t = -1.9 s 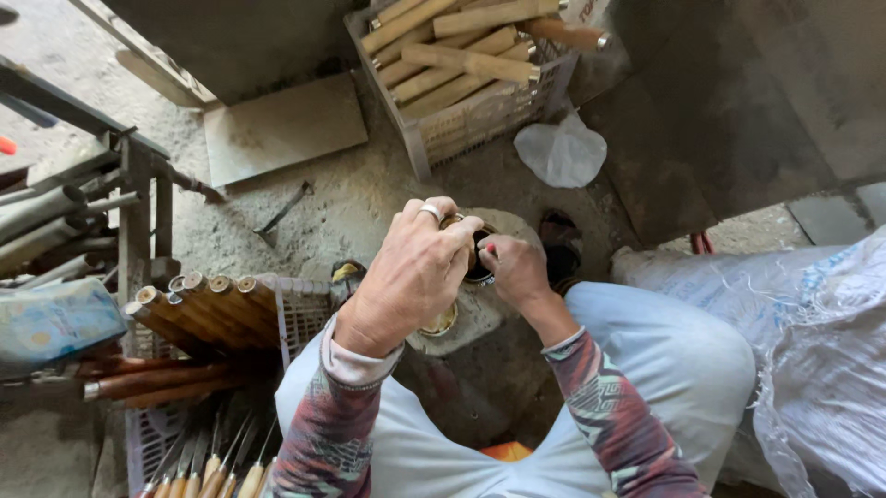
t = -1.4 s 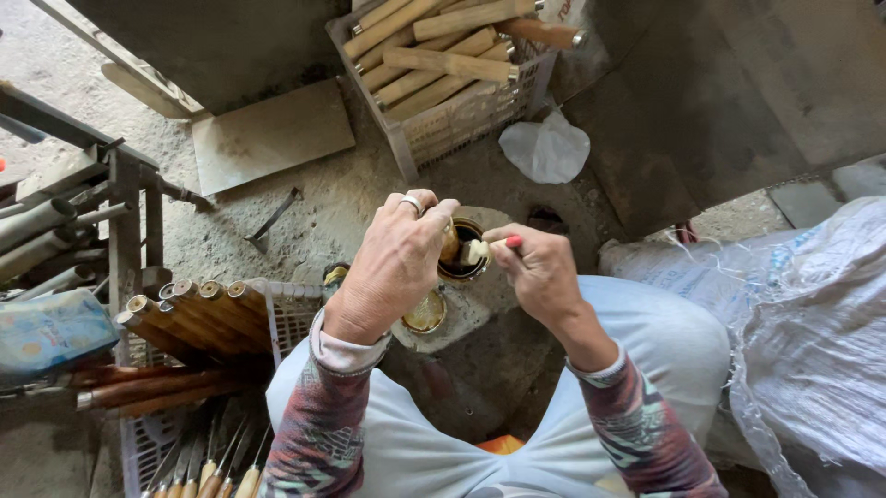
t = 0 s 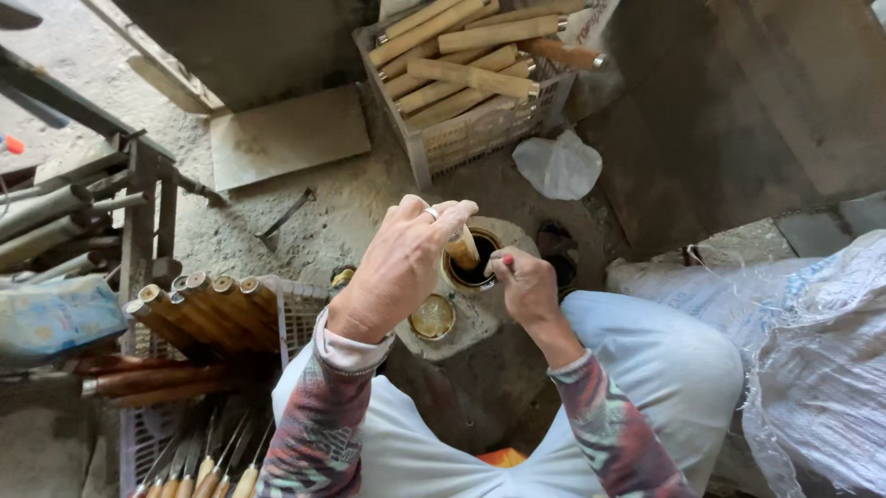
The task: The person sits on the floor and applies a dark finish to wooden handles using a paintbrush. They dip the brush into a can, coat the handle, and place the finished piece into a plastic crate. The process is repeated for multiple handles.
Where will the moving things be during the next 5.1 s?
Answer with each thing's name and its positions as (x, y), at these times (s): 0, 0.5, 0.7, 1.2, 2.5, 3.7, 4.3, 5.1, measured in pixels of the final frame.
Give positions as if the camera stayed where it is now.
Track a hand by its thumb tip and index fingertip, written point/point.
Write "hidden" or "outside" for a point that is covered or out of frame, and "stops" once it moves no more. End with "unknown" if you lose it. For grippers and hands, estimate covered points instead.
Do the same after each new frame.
paintbrush with cream, red-tipped handle: (496, 266) (515, 252) (526, 247) (523, 260) (525, 241) (491, 265) (526, 240) (506, 264)
left hand: (436, 245)/(473, 206) (445, 244)/(477, 205) (462, 244)/(482, 208) (462, 242)/(476, 219) (447, 242)/(477, 204) (439, 244)/(472, 211) (449, 247)/(476, 205) (455, 243)/(474, 201)
right hand: (492, 262)/(493, 259) (532, 249)/(524, 243) (545, 245)/(533, 237) (535, 257)/(526, 255) (539, 238)/(530, 232) (490, 258)/(490, 253) (539, 234)/(527, 230) (515, 257)/(509, 252)

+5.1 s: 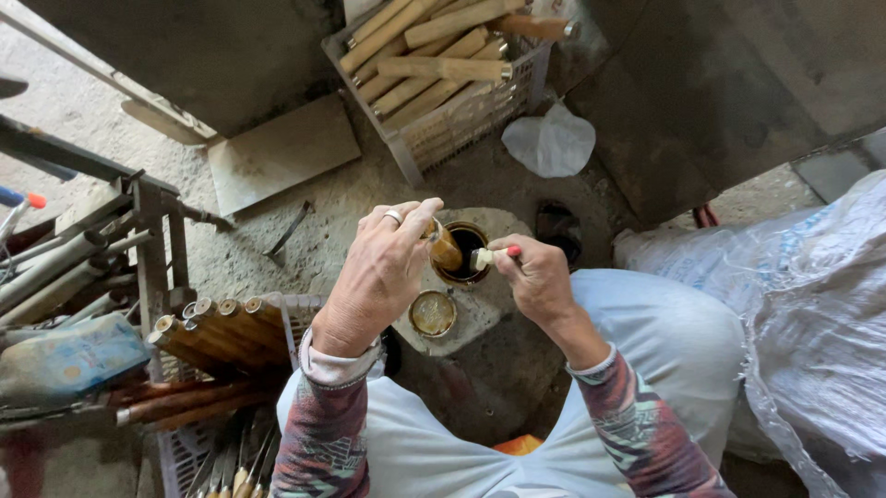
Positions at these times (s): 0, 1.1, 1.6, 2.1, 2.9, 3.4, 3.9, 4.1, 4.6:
paintbrush with cream, red-tipped handle: (489, 257) (538, 252) (508, 267) (502, 269) (533, 248) (539, 256) (533, 249) (538, 265) (540, 253)
left hand: (423, 247)/(435, 202) (421, 243)/(442, 205) (420, 244)/(435, 200) (423, 241)/(424, 201) (428, 248)/(433, 199) (435, 250)/(431, 203) (442, 252)/(434, 203) (443, 251)/(432, 202) (448, 246)/(444, 205)
right hand: (496, 249)/(490, 245) (564, 263)/(556, 251) (518, 267)/(510, 265) (511, 268)/(507, 264) (583, 263)/(563, 243) (588, 271)/(568, 253) (582, 266)/(564, 248) (583, 275)/(567, 255) (583, 268)/(567, 248)

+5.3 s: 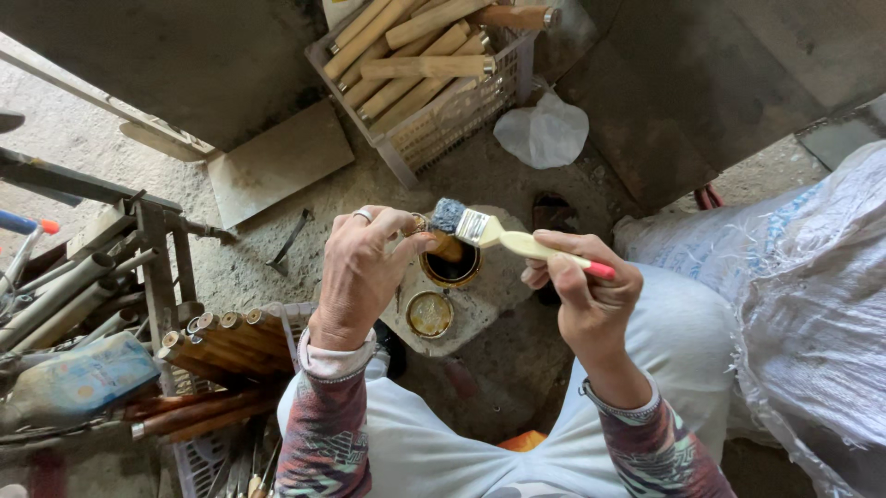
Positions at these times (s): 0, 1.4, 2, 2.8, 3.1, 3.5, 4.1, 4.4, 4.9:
paintbrush with cream, red-tipped handle: (515, 242) (521, 238) (522, 250) (538, 252) (535, 248) (526, 246) (523, 246) (528, 256) (531, 261)
left hand: (432, 242)/(413, 224) (424, 239)/(402, 194) (428, 240)/(404, 199) (441, 239)/(432, 197) (437, 240)/(424, 201) (443, 246)/(426, 222) (452, 257)/(424, 233) (433, 249)/(420, 223) (440, 247)/(416, 214)
right hand: (561, 255)/(543, 238) (567, 253)/(552, 235) (563, 259)/(547, 244) (585, 262)/(569, 245) (581, 260)/(565, 242) (573, 258)/(557, 240) (570, 258)/(554, 240) (573, 267)/(557, 249) (577, 269)/(560, 253)

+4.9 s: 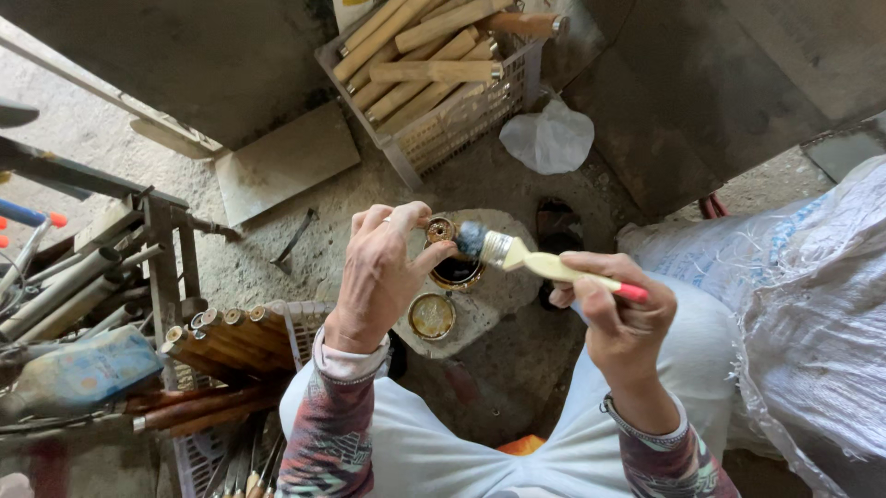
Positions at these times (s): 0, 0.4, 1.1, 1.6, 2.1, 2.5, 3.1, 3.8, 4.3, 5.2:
paintbrush with cream, red-tipped handle: (541, 264) (548, 257) (540, 256) (547, 260) (544, 269) (549, 268) (528, 267) (541, 267) (503, 273) (482, 274)
right hand: (587, 273)/(570, 257) (593, 274)/(576, 256) (584, 270)/(568, 252) (588, 278)/(573, 259) (589, 279)/(573, 263) (588, 278)/(572, 265) (558, 272)/(546, 262) (583, 282)/(570, 267) (523, 269)/(515, 263) (503, 261)/(496, 261)

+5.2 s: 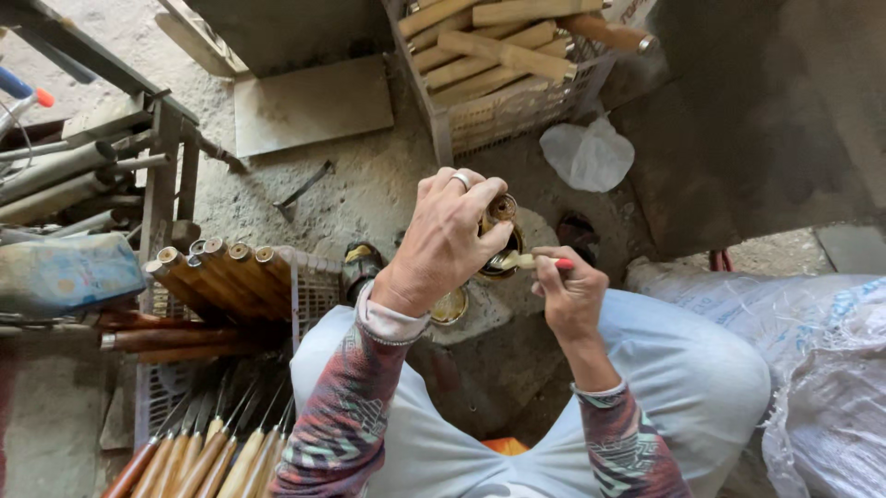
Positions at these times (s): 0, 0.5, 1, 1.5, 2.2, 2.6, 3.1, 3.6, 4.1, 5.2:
paintbrush with cream, red-tipped handle: (525, 261) (504, 262) stops
small awl with orange and dark grip: hidden hidden hidden hidden hidden (571, 296) (555, 190) (537, 182) (516, 191) (515, 177)
left hand: (508, 224)/(501, 181) (504, 221)/(497, 184) (503, 219)/(495, 181) (507, 218)/(500, 182) (515, 224)/(512, 186) (515, 225)/(513, 188) (517, 225)/(516, 187) (519, 229)/(516, 188) (516, 224)/(514, 189) (501, 186)/(505, 143)
right hand: (542, 254)/(533, 252) (527, 260)/(520, 254) (482, 305)/(476, 292) (409, 276)/(405, 253) (414, 306)/(410, 267) (586, 295)/(589, 271) (568, 187)/(584, 160) (540, 183)/(548, 158) (522, 189)/(519, 169) (510, 191)/(514, 166)

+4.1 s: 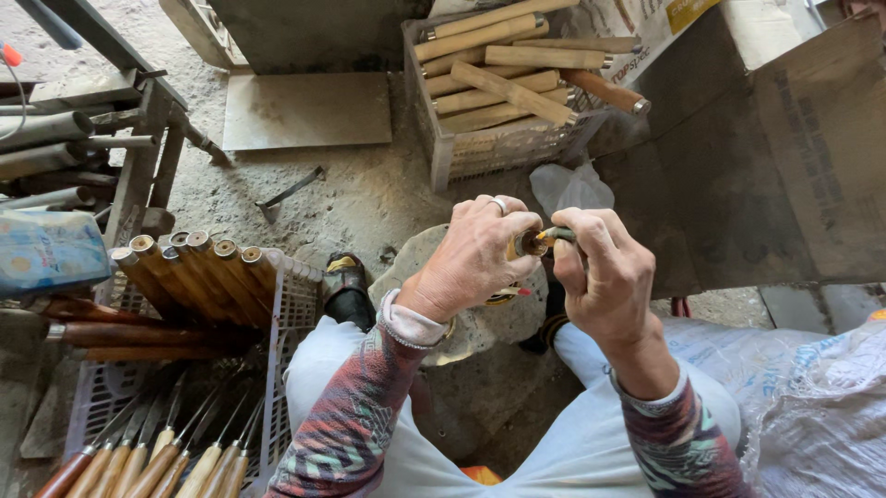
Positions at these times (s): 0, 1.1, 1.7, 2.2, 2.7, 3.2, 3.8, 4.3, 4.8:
wooden handle with metal ferrule: (523, 245) (534, 251) (528, 254) (549, 262) (548, 261) (543, 263) (544, 270) (535, 253) (533, 260)
left hand: (535, 262)/(538, 229) (543, 227)/(551, 188) (564, 203)/(580, 191) (581, 197)/(575, 172) (581, 200)/(579, 179) (556, 184)/(566, 174) (572, 208)/(582, 204) (547, 199)/(545, 163) (537, 181)/(548, 168)
right hand: (559, 233)/(560, 214) (546, 232)/(555, 210) (563, 300)/(566, 278) (513, 271)/(551, 227) (501, 255)/(534, 225) (500, 262)/(525, 225) (503, 262)/(524, 231) (495, 259)/(517, 220) (496, 262)/(515, 228)

